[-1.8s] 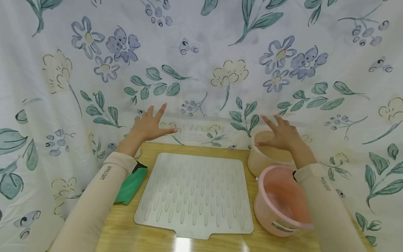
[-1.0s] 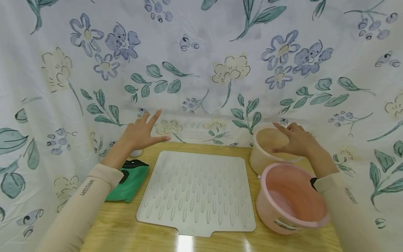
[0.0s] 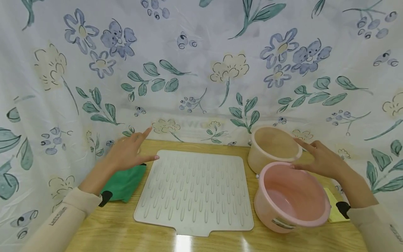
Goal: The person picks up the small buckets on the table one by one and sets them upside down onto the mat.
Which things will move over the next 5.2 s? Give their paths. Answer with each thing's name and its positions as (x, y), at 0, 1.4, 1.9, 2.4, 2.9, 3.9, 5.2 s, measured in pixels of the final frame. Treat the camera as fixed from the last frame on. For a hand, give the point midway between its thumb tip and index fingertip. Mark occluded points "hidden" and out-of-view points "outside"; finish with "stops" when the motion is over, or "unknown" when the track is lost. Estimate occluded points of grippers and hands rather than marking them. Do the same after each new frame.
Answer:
left hand: (150, 142) (138, 179) (138, 189) (140, 198) (141, 202) (140, 206) (140, 206)
right hand: (290, 152) (317, 186) (320, 194) (322, 201) (321, 201) (321, 204) unknown

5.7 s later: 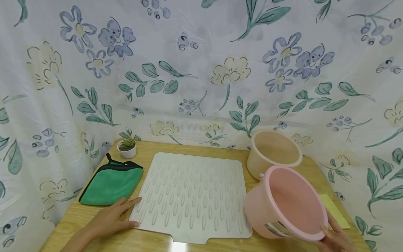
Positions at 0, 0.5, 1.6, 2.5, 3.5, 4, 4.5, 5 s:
pink plastic bucket: (286, 204) (275, 199) (260, 195) (251, 193) (242, 190) (239, 189) (238, 189) (235, 188)
left hand: (136, 211) (136, 211) (136, 211) (135, 211) (136, 211) (140, 199) (148, 190) (153, 185)
right hand: (319, 217) (306, 211) (291, 208) (281, 206) (271, 203) (268, 203) (266, 203) (263, 202)

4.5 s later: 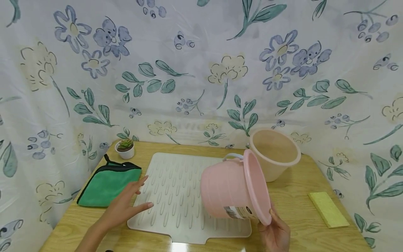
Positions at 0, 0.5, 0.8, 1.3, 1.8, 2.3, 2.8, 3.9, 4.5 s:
pink plastic bucket: (236, 188) (233, 188) (230, 188) (228, 189) (227, 190) (223, 191) (220, 192) (210, 193) (209, 194)
left hand: (146, 190) (151, 186) (156, 184) (163, 182) (170, 182) (174, 180) (179, 182) (176, 181) (175, 182)
right hand: (264, 202) (262, 201) (258, 202) (256, 203) (255, 204) (252, 204) (249, 205) (240, 207) (237, 207)

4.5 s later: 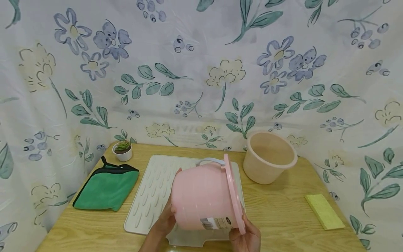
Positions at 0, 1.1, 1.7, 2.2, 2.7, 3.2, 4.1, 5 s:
pink plastic bucket: (207, 195) (200, 185) (186, 184) (174, 185) (164, 186) (158, 187) stops
left hand: (174, 184) (176, 193) (169, 196) (161, 199) (154, 198) (149, 197) (143, 195) (157, 186)
right hand: (235, 209) (233, 205) (238, 203) (242, 202) (251, 199) (262, 196) (279, 191) (290, 174)

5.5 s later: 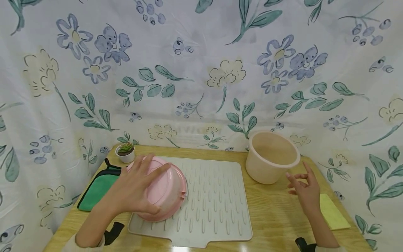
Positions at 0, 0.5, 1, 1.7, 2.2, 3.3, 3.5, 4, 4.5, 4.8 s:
left hand: (162, 186) (163, 184) (166, 182) (167, 180) (168, 178) (170, 174) stops
right hand: (292, 168) (297, 164) (299, 159) (300, 157) (299, 157) (294, 156) (291, 156) (290, 156) (297, 160) (299, 161)

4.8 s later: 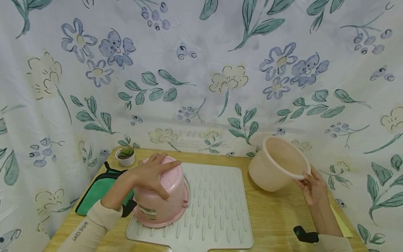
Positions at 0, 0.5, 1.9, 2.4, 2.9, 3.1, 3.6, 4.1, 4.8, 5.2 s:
beige plastic bucket: (279, 164) (276, 164) (274, 168) (270, 173) (266, 178) (264, 179) (262, 183) (260, 186) (256, 189) (254, 190)
right hand: (301, 167) (298, 169) (302, 180) (300, 187) (295, 191) (292, 192) (289, 195) (287, 198) (282, 202) (280, 202)

